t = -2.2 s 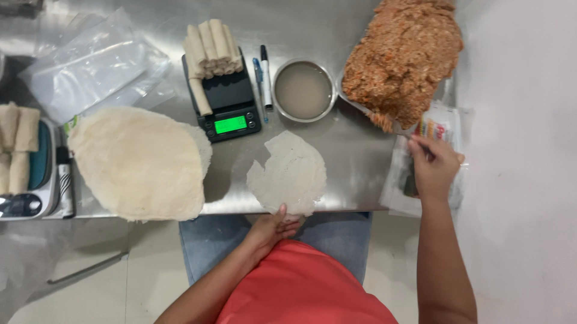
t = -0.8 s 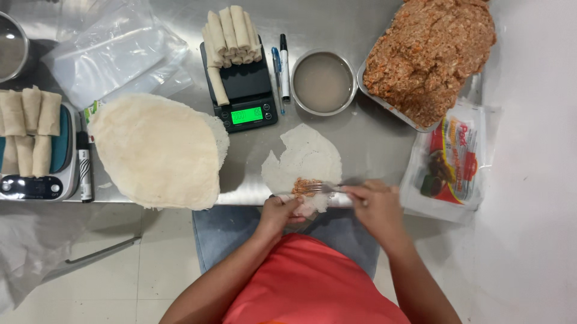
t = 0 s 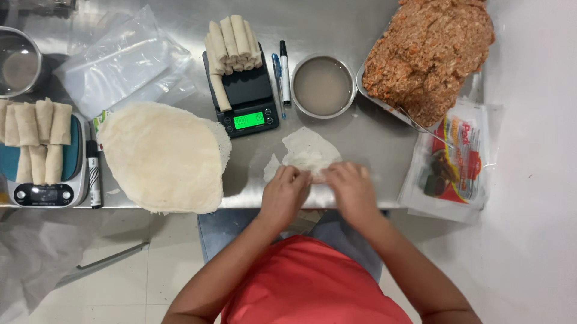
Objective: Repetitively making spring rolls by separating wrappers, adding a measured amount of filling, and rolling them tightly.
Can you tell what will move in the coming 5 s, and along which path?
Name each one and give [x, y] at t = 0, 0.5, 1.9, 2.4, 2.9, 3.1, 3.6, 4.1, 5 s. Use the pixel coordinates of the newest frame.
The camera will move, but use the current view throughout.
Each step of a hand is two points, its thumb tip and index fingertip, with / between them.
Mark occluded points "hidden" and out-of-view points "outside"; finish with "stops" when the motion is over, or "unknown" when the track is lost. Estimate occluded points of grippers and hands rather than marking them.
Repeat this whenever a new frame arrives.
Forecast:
left hand: [311, 183]/[307, 175] [289, 174]/[290, 161] [300, 184]/[309, 178] [305, 174]/[305, 170] [296, 180]/[300, 175] [307, 181]/[310, 173] [303, 189]/[307, 176] [304, 180]/[309, 174] [298, 162]/[297, 161]
right hand: [326, 182]/[324, 177] [322, 177]/[319, 175] [317, 184]/[310, 180] [319, 171]/[312, 169] [319, 176]/[316, 175] [317, 171]/[317, 169] [362, 142]/[341, 113] [321, 164]/[296, 153] [318, 167]/[314, 166]

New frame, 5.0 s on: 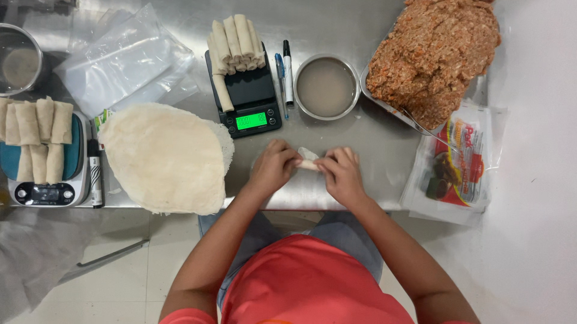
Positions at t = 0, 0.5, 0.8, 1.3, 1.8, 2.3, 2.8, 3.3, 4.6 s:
spring roll wrapper / spring roll: [307, 163] [310, 153] [313, 151] [311, 181] [308, 190] [312, 184] [314, 180] [313, 180] [311, 170]
left hand: [300, 160]/[298, 159] [299, 152]/[303, 151] [303, 158]/[306, 151] [308, 189]/[305, 181] [310, 200]/[309, 181] [309, 191]/[311, 168] [308, 190]/[312, 184] [307, 196]/[311, 187] [304, 172]/[306, 169]
right hand: [319, 166]/[316, 164] [322, 154]/[314, 149] [328, 159]/[317, 151] [322, 185]/[318, 166] [323, 189]/[319, 179] [320, 189]/[323, 181] [339, 126]/[333, 106] [353, 152]/[317, 146] [325, 175]/[316, 169]

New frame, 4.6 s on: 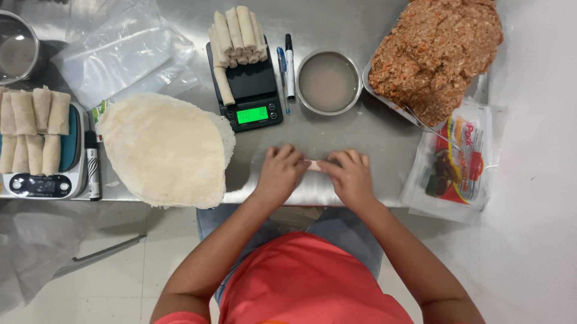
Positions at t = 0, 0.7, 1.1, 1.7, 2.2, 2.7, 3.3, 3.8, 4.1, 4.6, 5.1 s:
metal fork: [430, 130] [430, 130] [430, 130] [430, 130] [430, 130] [430, 130] [430, 130] [423, 124] [447, 107] [419, 111] [342, 190]
spring roll wrapper / spring roll: [313, 166] [307, 171] [266, 109] [233, 83] stops
spring roll wrapper / spring roll: hidden hidden [232, 138] [232, 138] [270, 155] [314, 176] [310, 165] [313, 164] [311, 161] [309, 166] [310, 166]
left hand: [306, 168]/[308, 165] [299, 185]/[297, 167] [265, 164]/[255, 151] [258, 167]/[261, 153] [255, 173]/[256, 161] [296, 165]/[309, 149] [300, 190]/[302, 167] [315, 171]/[303, 148] [339, 167]/[330, 138] [305, 219]/[304, 222] [311, 202]/[309, 203]
right hand: [326, 171]/[317, 165] [322, 174]/[316, 154] [264, 117]/[270, 94] [237, 106]/[236, 87] [309, 157]/[309, 150] [319, 157]/[302, 130] [344, 175]/[332, 164] [424, 141]/[441, 125] [478, 131]/[460, 122] [437, 122]/[424, 116] [350, 198]/[347, 192]

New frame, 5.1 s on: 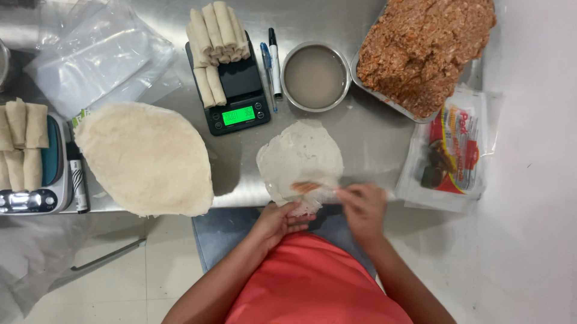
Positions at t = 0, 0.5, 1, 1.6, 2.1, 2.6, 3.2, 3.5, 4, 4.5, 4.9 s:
metal fork: [332, 190] [376, 166] [423, 125] stops
spring roll wrapper / spring roll: [300, 164] [299, 163] [300, 153] [299, 152] [307, 153] [303, 153] [299, 149] [300, 149] [300, 169] stops
left hand: [302, 201]/[301, 202] [301, 201]/[297, 201] [303, 184]/[298, 178] [273, 182]/[273, 174] [292, 185]/[300, 176] [295, 190]/[303, 187] [286, 169]/[290, 166] [292, 181]/[296, 169] [286, 182]/[286, 164] [294, 189]/[300, 177] [294, 185]/[300, 176]
right hand: [341, 196]/[337, 190] [382, 170]/[376, 169] [310, 189]/[307, 178] [302, 179]/[292, 172] [323, 182]/[312, 175] [308, 184]/[305, 173] [307, 165]/[307, 165] [307, 173]/[301, 163] [307, 178]/[307, 178] [336, 124]/[320, 113] [352, 114]/[329, 97]

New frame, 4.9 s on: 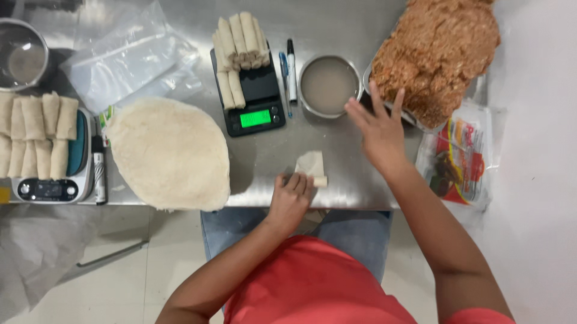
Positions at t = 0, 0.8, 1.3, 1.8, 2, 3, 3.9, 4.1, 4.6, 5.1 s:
spring roll wrapper / spring roll: [312, 171] [313, 172] [312, 173] [314, 178] [312, 174] [310, 173] [313, 160] [314, 158] [316, 176] [264, 103]
left hand: [307, 188]/[313, 179] [306, 189]/[312, 181] [308, 188]/[311, 180] [303, 192]/[311, 180] [304, 191]/[312, 181] [301, 185]/[301, 177] [300, 165]/[304, 160] [303, 163]/[305, 156] [307, 188]/[304, 171] [277, 172]/[269, 154]
right hand: [366, 122]/[345, 104] [343, 163]/[320, 151] [364, 134]/[345, 101] [325, 168]/[300, 160] [331, 157]/[306, 153] [320, 187]/[314, 181] [326, 164]/[316, 158] [323, 165]/[318, 155] [332, 169]/[324, 155] [265, 100]/[269, 82]

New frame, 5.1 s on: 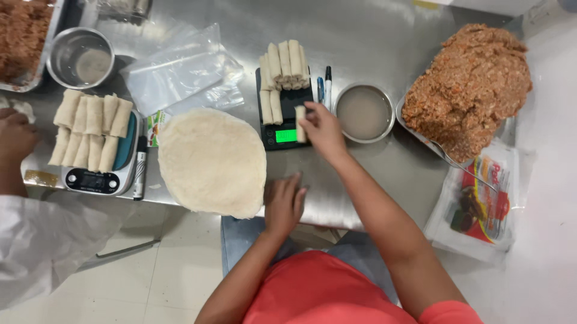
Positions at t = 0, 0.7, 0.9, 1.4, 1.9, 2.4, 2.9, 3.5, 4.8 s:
spring roll wrapper / spring roll: [300, 123] [287, 103] stops
thin stack of round wrappers: [213, 163] [213, 163] [212, 164] [332, 187] [344, 190] [355, 190] [352, 201] [348, 195] [332, 184]
left hand: [306, 189]/[299, 172] [301, 192]/[304, 185] [299, 197]/[296, 204] [274, 193]/[298, 194] [313, 209]/[317, 203] [328, 212]/[325, 211] [318, 208]/[315, 195] [316, 208]/[314, 192] [319, 198]/[325, 197]
right hand: [300, 120]/[306, 104] [281, 133]/[279, 122] [252, 176]/[261, 167] [365, 194]/[368, 183] [316, 222]/[320, 202] [328, 203]/[335, 197] [346, 203]/[342, 206] [354, 209]/[350, 200] [363, 202]/[374, 184]

